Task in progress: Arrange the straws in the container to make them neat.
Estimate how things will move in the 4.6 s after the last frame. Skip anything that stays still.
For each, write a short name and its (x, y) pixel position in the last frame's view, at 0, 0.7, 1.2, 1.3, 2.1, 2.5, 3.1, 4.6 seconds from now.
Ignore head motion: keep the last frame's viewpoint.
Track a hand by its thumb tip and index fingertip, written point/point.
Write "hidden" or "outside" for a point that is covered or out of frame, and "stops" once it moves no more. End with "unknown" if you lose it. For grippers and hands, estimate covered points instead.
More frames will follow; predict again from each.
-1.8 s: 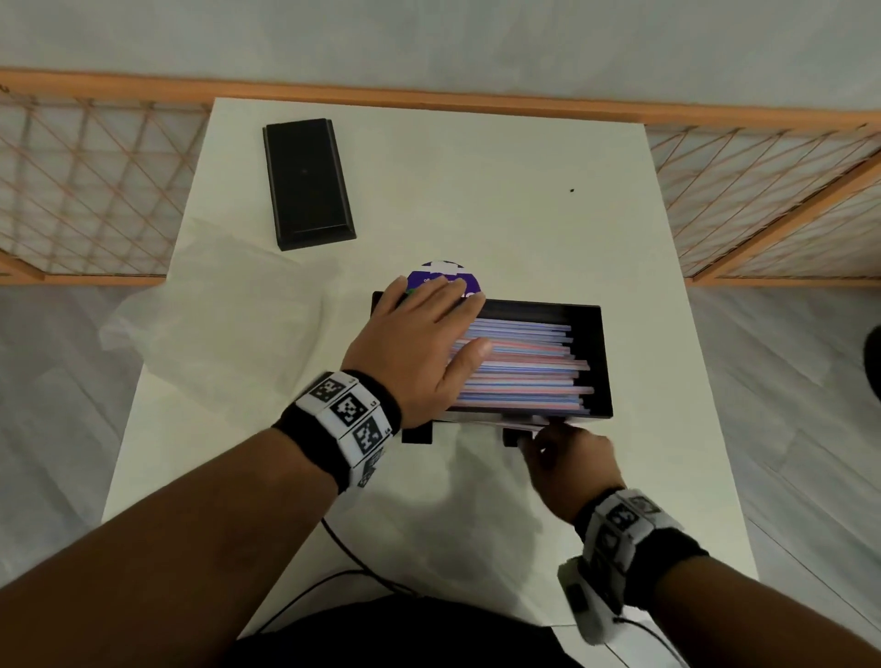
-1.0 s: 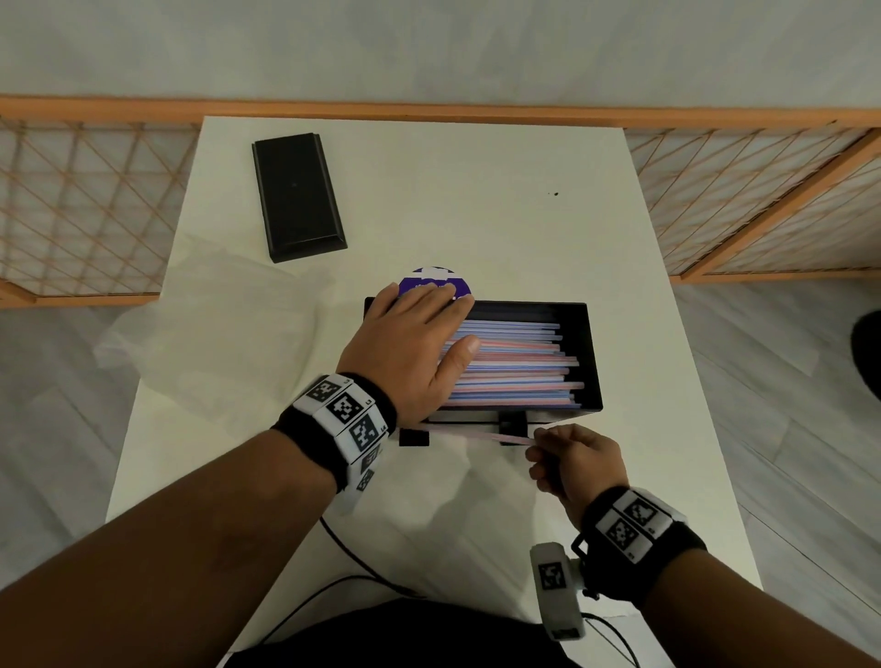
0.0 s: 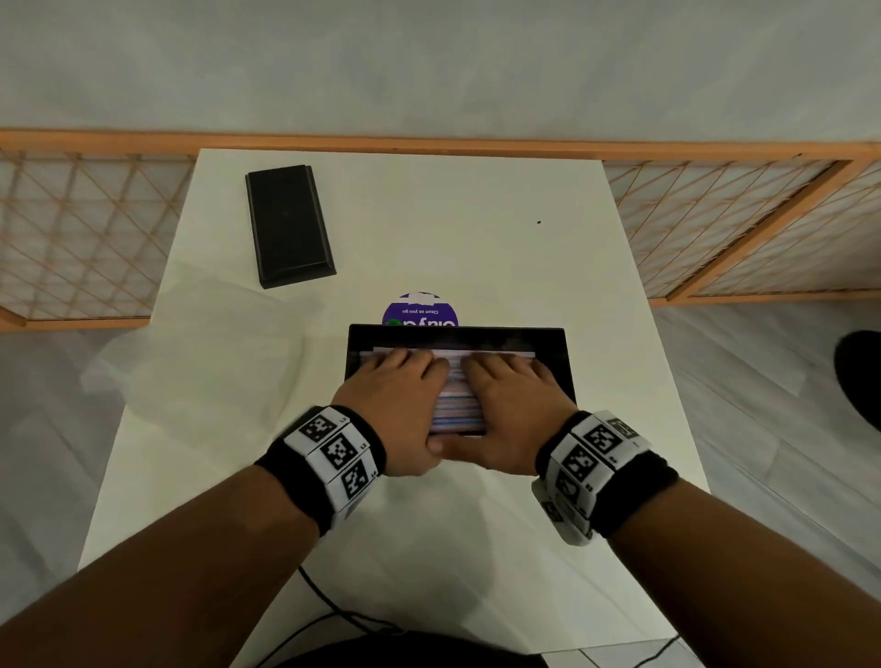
left hand: (450, 446)/(448, 366) (461, 444)/(445, 367) (461, 451)/(444, 383) (460, 451)/(445, 384) (459, 449)/(452, 388) (459, 450)/(439, 395) (447, 454)/(440, 406) (452, 448)/(447, 394)
right hand: (430, 449)/(461, 369) (446, 454)/(455, 364) (448, 458)/(462, 392) (451, 459)/(460, 390) (447, 459)/(443, 395) (462, 455)/(454, 397) (466, 457)/(453, 411) (465, 455)/(457, 411)

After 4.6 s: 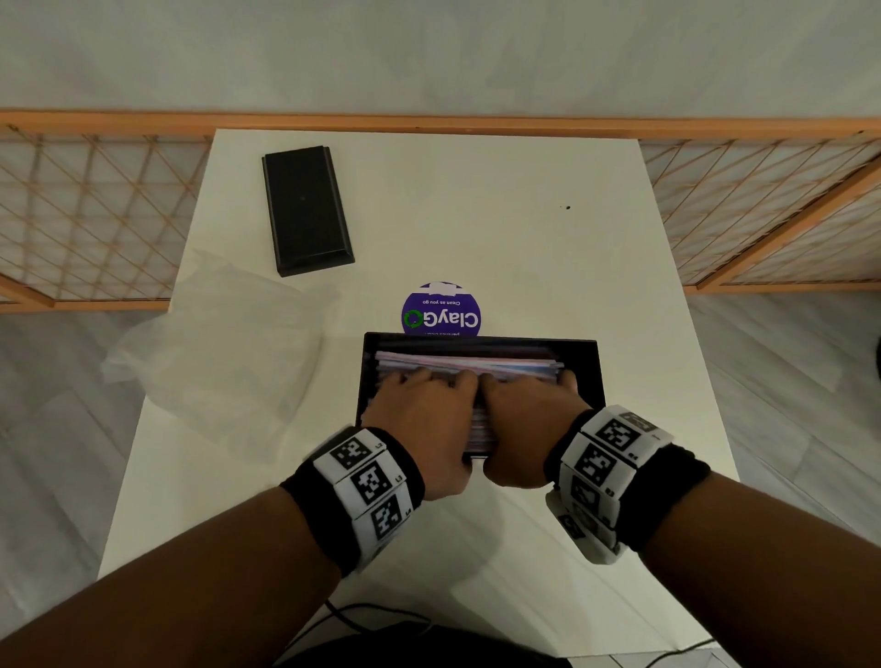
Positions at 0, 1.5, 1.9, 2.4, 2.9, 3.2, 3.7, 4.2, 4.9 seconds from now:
left hand: (475, 451)/(470, 394) (460, 460)/(466, 418) (460, 456)/(451, 419) (465, 460)/(449, 428) (459, 458)/(452, 422) (461, 459)/(452, 421) (458, 455)/(450, 429) (460, 459)/(458, 424) (452, 459)/(455, 434)
right hand: (489, 460)/(481, 412) (483, 465)/(468, 428) (481, 466)/(487, 431) (480, 464)/(489, 440) (484, 467)/(491, 438) (482, 466)/(486, 435) (487, 465)/(487, 439) (487, 465)/(482, 441) (496, 468)/(492, 447)

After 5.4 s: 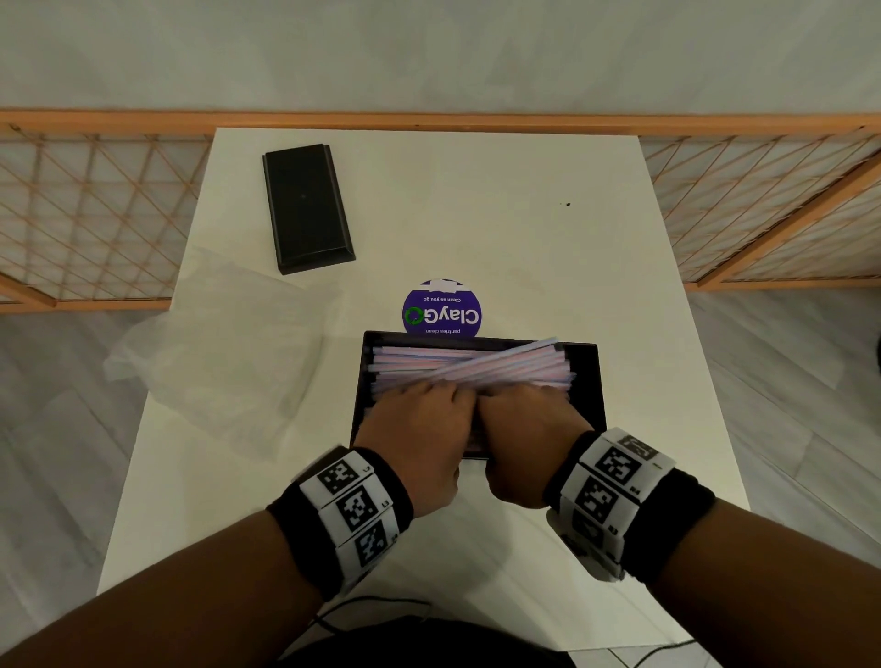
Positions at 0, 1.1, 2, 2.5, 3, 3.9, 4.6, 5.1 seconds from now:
left hand: (453, 458)/(464, 415) (447, 455)/(445, 429) (452, 448)/(457, 423) (452, 450)/(453, 428) (450, 456)/(446, 442) (440, 451)/(445, 437) (442, 447)/(440, 440) (439, 447)/(433, 455)
right hand: (490, 460)/(478, 435) (497, 469)/(495, 451) (485, 465)/(487, 446) (484, 459)/(486, 444) (492, 464)/(493, 455) (496, 462)/(496, 449) (481, 463)/(487, 441) (506, 455)/(513, 458)

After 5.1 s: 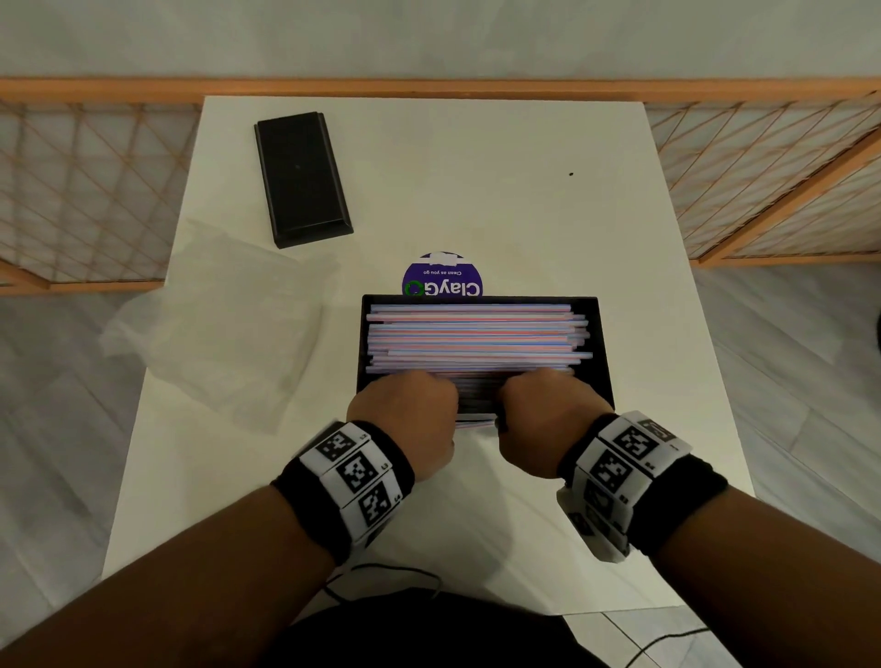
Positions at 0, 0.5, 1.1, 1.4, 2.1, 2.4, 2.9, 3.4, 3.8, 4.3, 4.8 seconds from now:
bunch of pink and blue straws: (476, 350) (473, 353) (473, 355) (480, 358) (461, 356) (472, 356) (473, 355) (475, 356) (473, 353) (470, 355) (459, 357)
left hand: (442, 417)/(436, 424) (461, 435)/(449, 327) (466, 421)/(436, 332) (459, 382)/(438, 315) (357, 266)/(399, 257) (409, 310)/(425, 288) (443, 374)/(441, 366) (459, 366)/(441, 379) (392, 309)/(387, 302) (413, 379)/(415, 345) (369, 285)/(362, 268)
right hand: (509, 424)/(517, 426) (468, 427)/(486, 383) (466, 426)/(476, 406) (483, 433)/(476, 396) (467, 409)/(495, 376) (426, 436)/(456, 345) (470, 420)/(505, 412) (489, 389)/(514, 387) (545, 348)/(560, 338) (487, 373)/(498, 386) (457, 375)/(451, 379)

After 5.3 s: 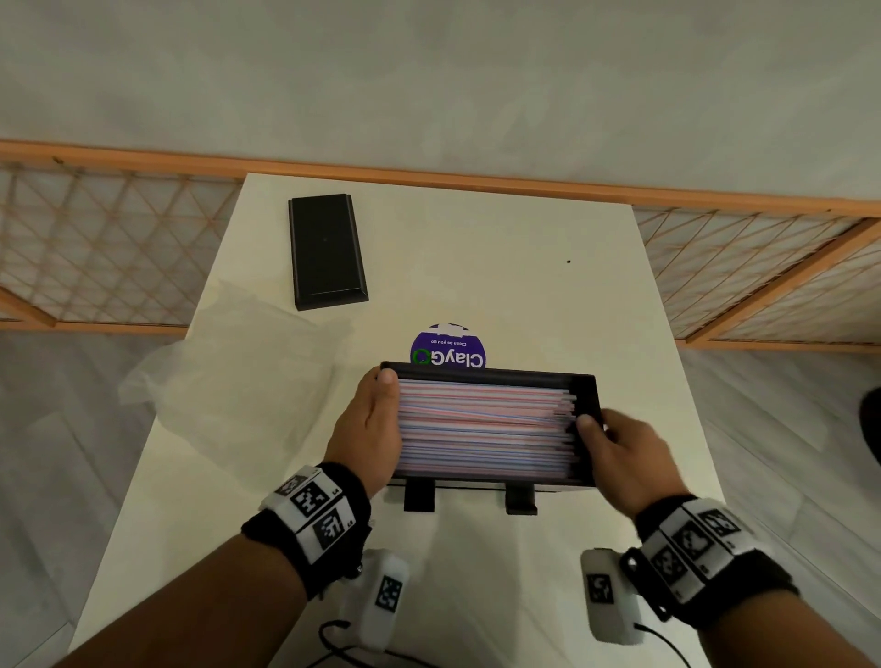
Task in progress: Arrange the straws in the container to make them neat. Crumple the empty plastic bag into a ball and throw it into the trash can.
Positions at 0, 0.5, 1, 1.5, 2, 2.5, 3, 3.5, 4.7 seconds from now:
black rectangular straw container: (487, 428) (484, 355) (470, 397) (464, 405) stops
bunch of pink and blue straws: (482, 428) (481, 357) (466, 394) (479, 392) (469, 390) (469, 388) (467, 388) (468, 392) (460, 386)
left hand: (387, 367)/(409, 372) (349, 313)/(406, 339) (367, 324)/(392, 353) (449, 335)/(448, 378) (453, 350)/(450, 399) (456, 351)/(451, 401) (455, 353)/(448, 402) (458, 349)/(450, 405) (393, 290)/(401, 339)
right hand: (583, 418)/(585, 427) (601, 310)/(602, 335) (565, 385)/(555, 385) (498, 363)/(508, 372) (474, 370)/(478, 385) (468, 379)/(471, 389) (475, 372)/(472, 374) (475, 362)/(469, 369) (494, 347)/(496, 360)

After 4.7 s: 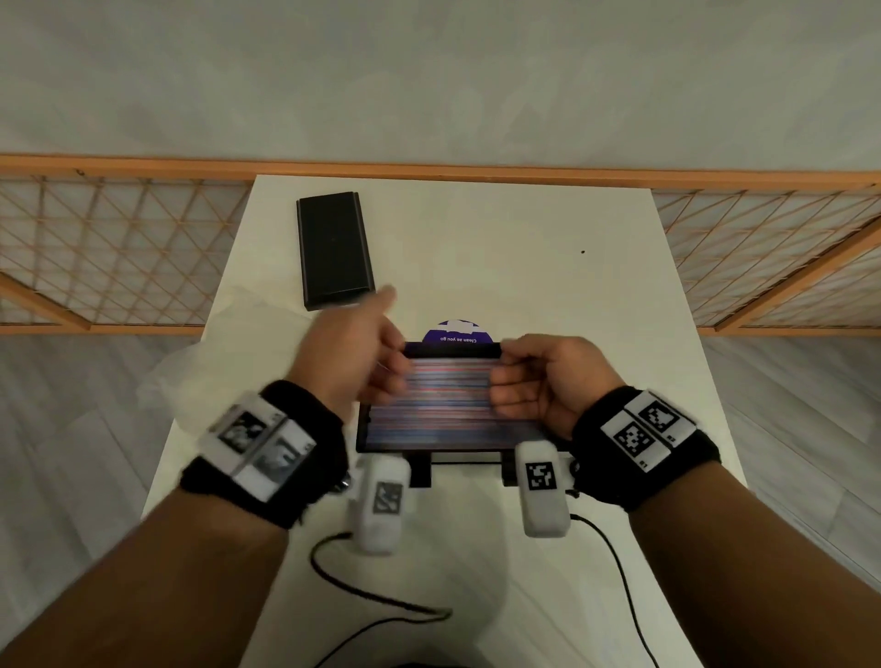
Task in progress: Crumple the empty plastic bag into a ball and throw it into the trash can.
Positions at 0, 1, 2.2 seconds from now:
clear plastic bag: (229, 364) (356, 289) (591, 413)
left hand: (392, 292)/(401, 342) (326, 302)/(323, 329) (548, 413)/(527, 311)
right hand: (499, 347)/(500, 361) (442, 374)/(424, 273) (524, 346)/(488, 367)

